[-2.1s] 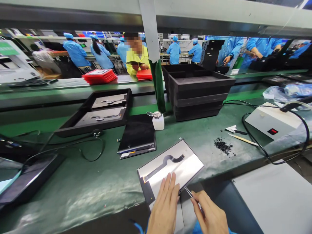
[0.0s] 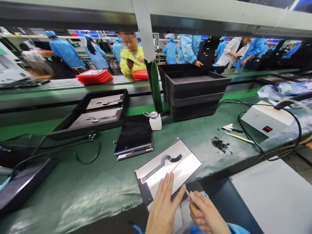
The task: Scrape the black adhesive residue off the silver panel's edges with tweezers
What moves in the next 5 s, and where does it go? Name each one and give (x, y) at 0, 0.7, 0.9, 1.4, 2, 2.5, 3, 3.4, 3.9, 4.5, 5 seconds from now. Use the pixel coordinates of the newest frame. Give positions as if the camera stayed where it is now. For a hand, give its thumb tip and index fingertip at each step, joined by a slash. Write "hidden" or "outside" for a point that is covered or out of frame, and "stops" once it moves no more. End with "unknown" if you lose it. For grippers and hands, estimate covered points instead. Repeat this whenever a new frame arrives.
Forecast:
metal tweezers: (191, 198) (190, 195) (189, 194) (189, 193) (190, 193) (190, 193) stops
left hand: (165, 200)/(185, 184) (166, 200)/(186, 185) (169, 196)/(178, 182) (170, 194)/(177, 184) (171, 195)/(177, 184) (171, 195)/(177, 184) (171, 194)/(177, 183) (170, 195)/(178, 180) (163, 199)/(179, 181) stops
right hand: (191, 192)/(189, 203) (191, 193)/(194, 204) (192, 191)/(191, 203) (192, 191)/(192, 203) (192, 189)/(190, 201) (193, 189)/(188, 201) (193, 190)/(190, 201) (192, 189)/(192, 198) (194, 187)/(189, 199) stops

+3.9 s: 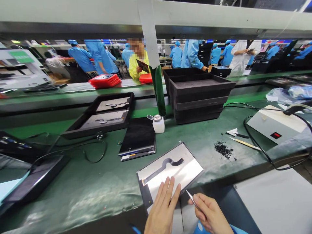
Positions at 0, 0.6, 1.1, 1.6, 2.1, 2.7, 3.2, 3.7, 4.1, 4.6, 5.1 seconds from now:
metal tweezers: (192, 198) (192, 198) (193, 198) (193, 197) (194, 196) (196, 194) (197, 194) (199, 193) (201, 191) (203, 188) (205, 187)
right hand: (194, 193)/(189, 205) (195, 193)/(189, 205) (195, 192)/(190, 205) (196, 192)/(189, 204) (197, 191)/(190, 203) (199, 190)/(192, 201) (200, 189)/(192, 200) (202, 187)/(195, 198) (203, 186)/(195, 195) (205, 183)/(200, 195) (207, 182)/(202, 193)

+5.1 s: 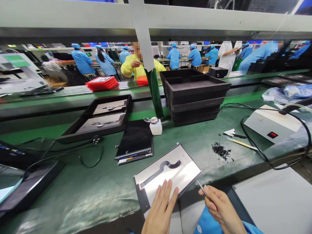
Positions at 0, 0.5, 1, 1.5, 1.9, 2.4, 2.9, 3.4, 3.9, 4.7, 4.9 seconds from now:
metal tweezers: (203, 189) (204, 188) (205, 186) (207, 185) (209, 183) (210, 181) (213, 178) (216, 176) (217, 175) (221, 172) (222, 171)
right hand: (204, 184)/(200, 195) (206, 183)/(203, 195) (207, 182)/(204, 193) (209, 181)/(204, 190) (211, 179)/(206, 189) (213, 178)/(208, 187) (216, 175)/(211, 186) (218, 173)/(212, 181) (220, 171)/(214, 179) (223, 169)/(220, 178) (224, 168)/(219, 176)

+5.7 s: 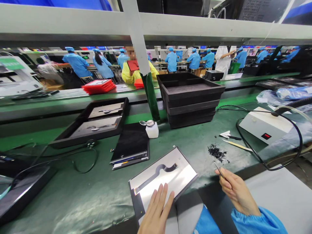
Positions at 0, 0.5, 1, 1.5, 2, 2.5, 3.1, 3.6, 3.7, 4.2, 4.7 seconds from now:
metal tweezers: (219, 171) (221, 169) (223, 168) (224, 166) (225, 163) (227, 161) (229, 160) (231, 159) (231, 160) (206, 176) (205, 172)
left hand: (153, 211)/(173, 192) (156, 209)/(173, 193) (155, 210)/(173, 193) (155, 210)/(173, 193) (155, 209)/(173, 193) (155, 210)/(173, 193) (155, 209)/(173, 193) (155, 209)/(173, 193) (155, 209)/(174, 193) (176, 188)/(177, 190) (185, 181)/(186, 185)
right hand: (221, 167)/(216, 175) (223, 166)/(218, 174) (224, 165)/(220, 172) (225, 163)/(222, 170) (226, 161)/(220, 165) (226, 158)/(223, 163) (228, 156)/(223, 160) (231, 155)/(224, 158) (230, 155)/(224, 159) (209, 172)/(202, 182) (204, 174)/(203, 177)

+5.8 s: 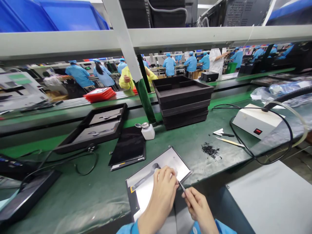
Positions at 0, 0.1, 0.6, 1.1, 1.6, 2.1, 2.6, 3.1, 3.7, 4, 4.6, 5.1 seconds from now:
metal tweezers: (183, 188) (184, 190) (184, 189) (183, 196) (184, 192) (185, 191) (185, 190) (186, 190) (188, 189) (190, 188) (191, 186) (194, 185)
left hand: (171, 182)/(177, 186) (174, 183)/(180, 186) (175, 177)/(177, 181) (177, 181)/(183, 184) (171, 200)/(172, 182) (167, 198)/(172, 182) stops
right hand: (186, 189)/(183, 198) (186, 190)/(184, 199) (187, 190)/(182, 199) (185, 192)/(184, 204) (187, 192)/(183, 202) (187, 189)/(184, 202) (187, 188)/(185, 202) (189, 187)/(186, 201) (190, 186)/(187, 200) (191, 185)/(188, 198) (193, 184)/(190, 197) (195, 182)/(192, 194)

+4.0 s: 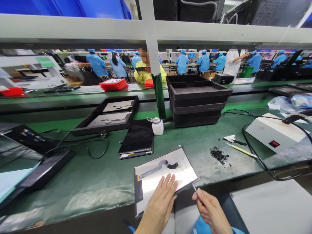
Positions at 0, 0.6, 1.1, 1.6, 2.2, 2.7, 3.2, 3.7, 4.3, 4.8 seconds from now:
metal tweezers: (195, 190) (197, 188) (200, 187) (202, 185) (205, 184) (208, 182) (211, 180) (214, 179) (216, 177) (219, 176)
right hand: (198, 187)/(193, 200) (201, 187)/(195, 198) (203, 185)/(197, 196) (206, 183)/(199, 193) (208, 182)/(202, 192) (211, 179)/(204, 189) (214, 178)/(207, 187) (216, 176)/(210, 185) (219, 174)/(213, 183) (222, 174)/(215, 182)

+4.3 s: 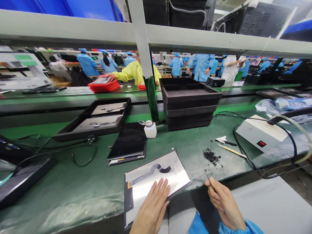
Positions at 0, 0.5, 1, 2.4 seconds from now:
metal tweezers: (209, 179) (211, 178) (212, 178) (217, 176)
right hand: (211, 177)/(206, 186) (213, 176)/(207, 184) (214, 176)/(209, 184) (218, 173)/(214, 181)

